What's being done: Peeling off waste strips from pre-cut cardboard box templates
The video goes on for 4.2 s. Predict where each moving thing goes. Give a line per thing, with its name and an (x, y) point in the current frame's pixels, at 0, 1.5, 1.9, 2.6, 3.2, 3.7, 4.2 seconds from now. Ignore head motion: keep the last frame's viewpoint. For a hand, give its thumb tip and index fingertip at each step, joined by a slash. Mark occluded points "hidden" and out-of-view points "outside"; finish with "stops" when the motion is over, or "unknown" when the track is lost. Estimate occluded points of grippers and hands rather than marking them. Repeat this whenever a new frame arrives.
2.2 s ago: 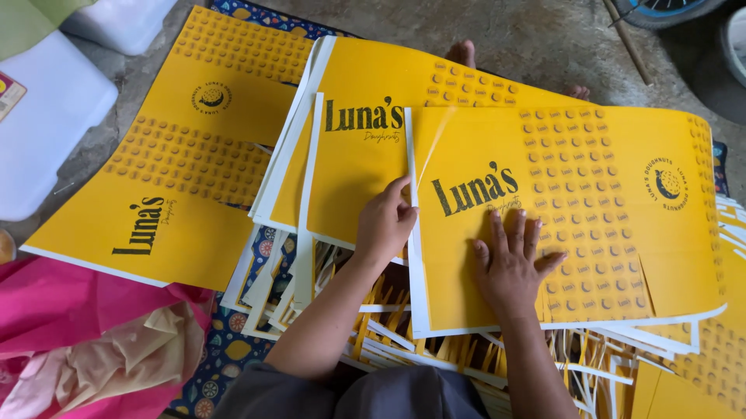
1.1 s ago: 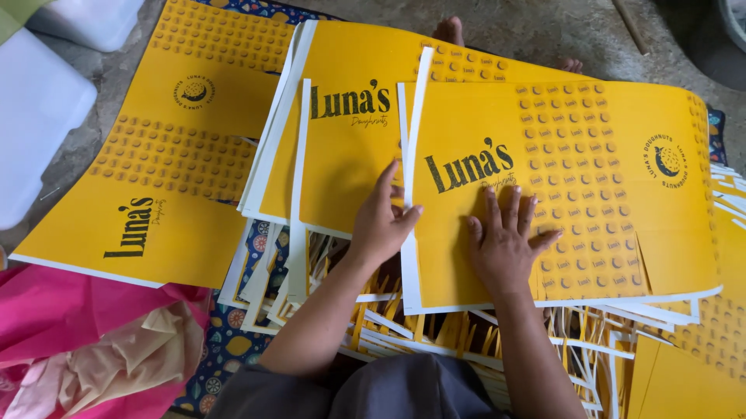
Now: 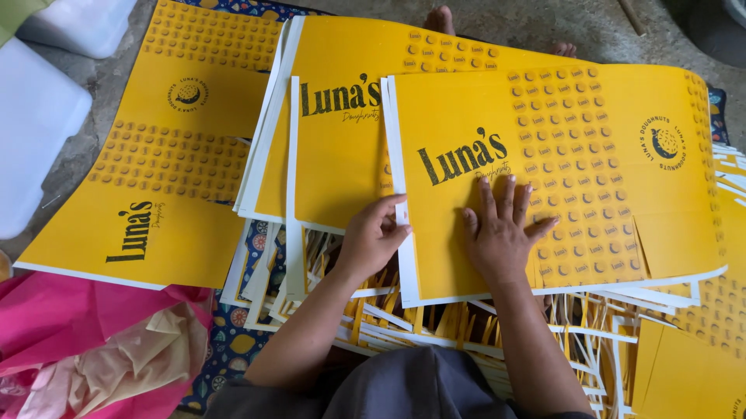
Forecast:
yellow Luna's cardboard box template: (580, 175) (572, 178) (585, 180) (604, 183) (600, 210) (603, 211) (575, 212)
long white waste strip with yellow tabs: (571, 289) (570, 288) (570, 288) (587, 285) (581, 317) (578, 322) (563, 328)
short white waste strip: (399, 192) (393, 184) (393, 184) (394, 210) (429, 183) stops
left hand: (406, 231)/(404, 198) (447, 249)/(453, 224) (488, 206)/(481, 166) (490, 206)/(484, 164) (465, 220)/(463, 180) (465, 218)/(464, 178) (422, 216)/(428, 174)
right hand: (468, 205)/(485, 179) (508, 240)/(511, 227) (451, 297)/(433, 300) (463, 295)/(447, 301) (503, 297)/(488, 316) (502, 321)/(489, 325) (541, 317)/(522, 322)

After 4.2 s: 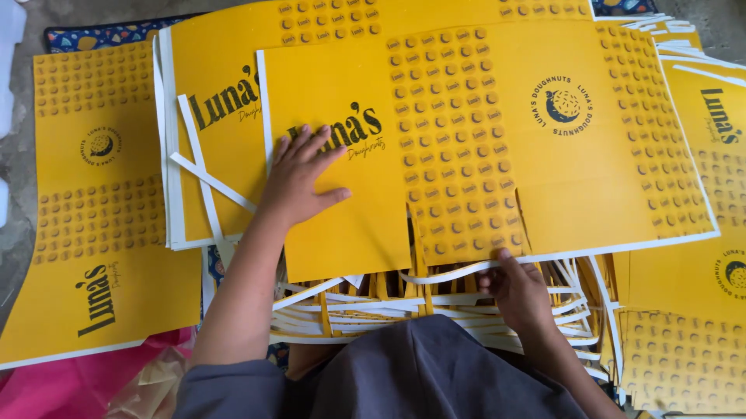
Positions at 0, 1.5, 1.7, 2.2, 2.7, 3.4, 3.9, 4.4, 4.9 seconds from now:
yellow Luna's cardboard box template: (484, 143) (467, 145) (469, 145) (468, 144) (469, 145) (470, 144) (473, 142) (469, 142) (474, 137)
left hand: (351, 193)/(345, 148) (447, 196)/(443, 155) (446, 197)/(442, 154) stops
right hand: (507, 252)/(491, 263) (491, 262)/(484, 272) (490, 261)/(483, 270) (490, 259)/(482, 271) (489, 255)/(478, 277) (488, 254)/(480, 280) (503, 253)/(491, 276) (508, 252)/(499, 271) (578, 263)/(537, 271)

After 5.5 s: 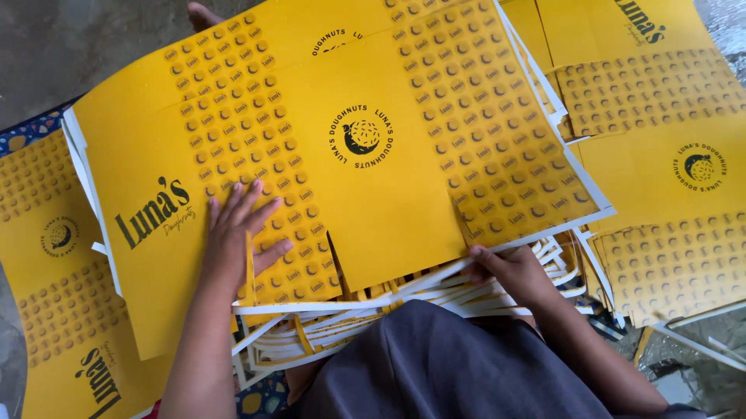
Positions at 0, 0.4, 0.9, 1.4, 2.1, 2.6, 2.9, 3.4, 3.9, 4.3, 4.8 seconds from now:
yellow Luna's cardboard box template: (301, 172) (292, 182) (309, 217) (367, 178) (329, 154) (325, 123) (325, 123) (324, 121) (306, 141) (317, 132) (319, 125)
long white waste strip with yellow tabs: (425, 282) (414, 289) (449, 290) (501, 264) (440, 261) (420, 261) (418, 273) (445, 258) (447, 247) (466, 253) (476, 260)
left hand: (292, 240)/(281, 200) (281, 251)/(268, 209) (306, 340)/(293, 296) (318, 386)/(296, 326) (263, 312)/(268, 297) (256, 416)/(240, 409) outside (270, 346)/(246, 334) (362, 277)/(337, 252) (395, 218)/(361, 177) (393, 216)/(357, 179)
right hand: (472, 250)/(472, 271) (521, 237)/(501, 260) (550, 236)/(548, 241) (603, 227)/(608, 238) (543, 222)/(549, 211) (533, 205)/(545, 211) (535, 207)/(544, 212) (537, 203)/(540, 213) (542, 211)/(553, 219) (558, 222)/(556, 236) (577, 209)/(572, 219)

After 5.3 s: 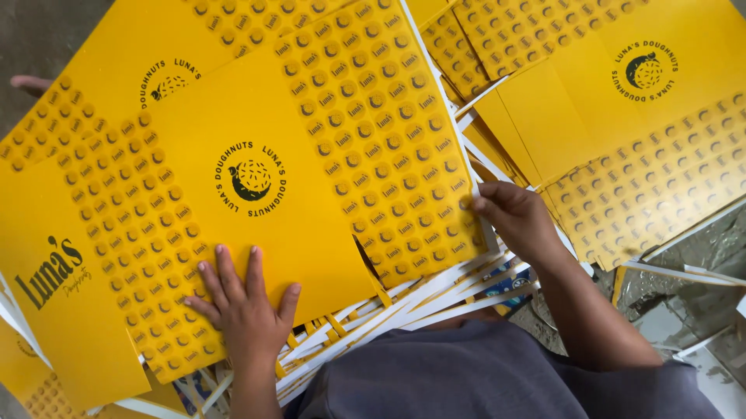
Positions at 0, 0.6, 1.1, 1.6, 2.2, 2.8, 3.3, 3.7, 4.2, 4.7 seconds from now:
yellow Luna's cardboard box template: (192, 212) (200, 204) (195, 199) (200, 198) (196, 198) (199, 202) (204, 198) (234, 168) (626, 59) (636, 107)
long white waste strip with yellow tabs: (402, 303) (412, 311) (409, 311) (412, 315) (411, 314) (414, 317) (418, 299) (432, 264) stops
left hand: (295, 283)/(255, 249) (297, 284)/(259, 248) (296, 286)/(259, 251) (296, 285)/(259, 250) (294, 286)/(256, 250) (297, 286)/(258, 251) (298, 283)/(261, 246) (319, 280)/(288, 232) (383, 321)/(390, 276) (387, 314)/(397, 271)
right hand: (475, 202)/(467, 195) (466, 173)/(459, 170) (469, 134)/(456, 129) (476, 107)/(466, 108) (447, 53)/(445, 59) (434, 17)/(432, 30) (460, 79)/(453, 60) (487, 164)/(488, 176) (633, 257)/(630, 261) (649, 284)/(707, 306)

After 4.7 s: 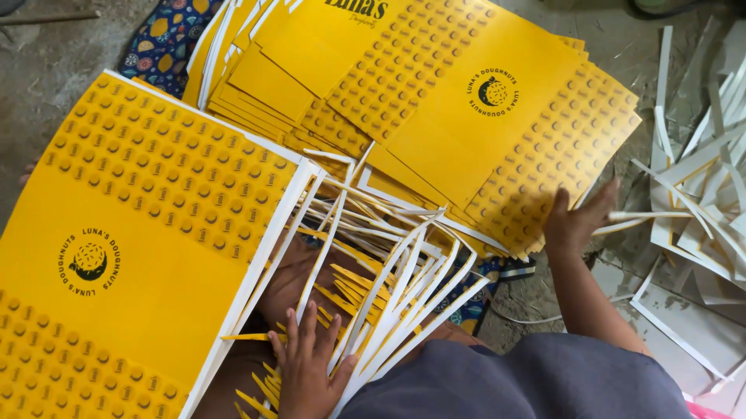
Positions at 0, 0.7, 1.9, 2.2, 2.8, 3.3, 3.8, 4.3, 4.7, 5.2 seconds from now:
yellow Luna's cardboard box template: (56, 305) (56, 305) (56, 305) (56, 305) (56, 305) (56, 305) (56, 305) (94, 316) (96, 318) (97, 310)
left hand: (354, 355)/(339, 312) (343, 371)/(325, 338) outside outside outside outside outside outside outside outside
right hand: (559, 191)/(612, 180) (466, 203)/(480, 178) (159, 398)/(130, 366) (156, 401)/(126, 370) (154, 407)/(128, 373) (169, 386)/(139, 360) (174, 382)/(145, 355) (217, 416)/(157, 404) (222, 399)/(168, 390) (207, 318)/(175, 340)

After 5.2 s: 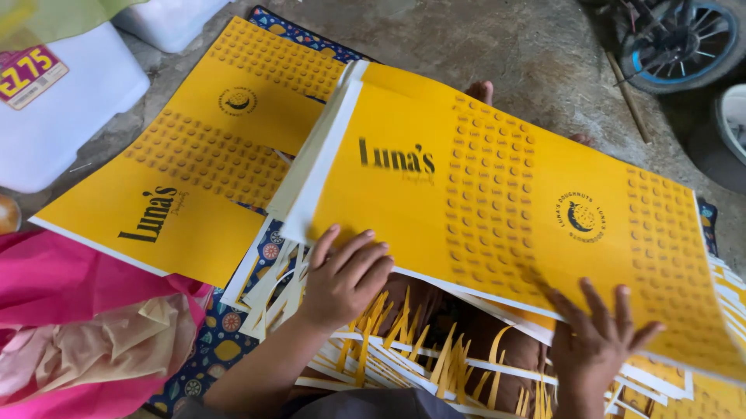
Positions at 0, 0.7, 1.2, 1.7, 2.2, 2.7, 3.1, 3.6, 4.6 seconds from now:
yellow Luna's cardboard box template: (536, 209) (618, 251) (617, 261) (624, 262) (625, 261) (626, 259) (625, 270) (622, 271) (625, 264)
left hand: (391, 258)/(390, 258) (469, 361)/(478, 348) (463, 196)/(448, 166) (464, 203)/(455, 174) (466, 201)/(457, 175) (466, 197)/(458, 173) (462, 193)/(459, 164) (448, 181)/(446, 156) (442, 156)/(442, 164)
right hand: (565, 312)/(557, 294) (527, 274)/(531, 250) (511, 257)/(524, 233) (510, 263)/(523, 239) (511, 261)/(525, 237) (513, 260)/(526, 235) (509, 281)/(522, 252) (506, 289)/(518, 262) (508, 269)/(520, 246)

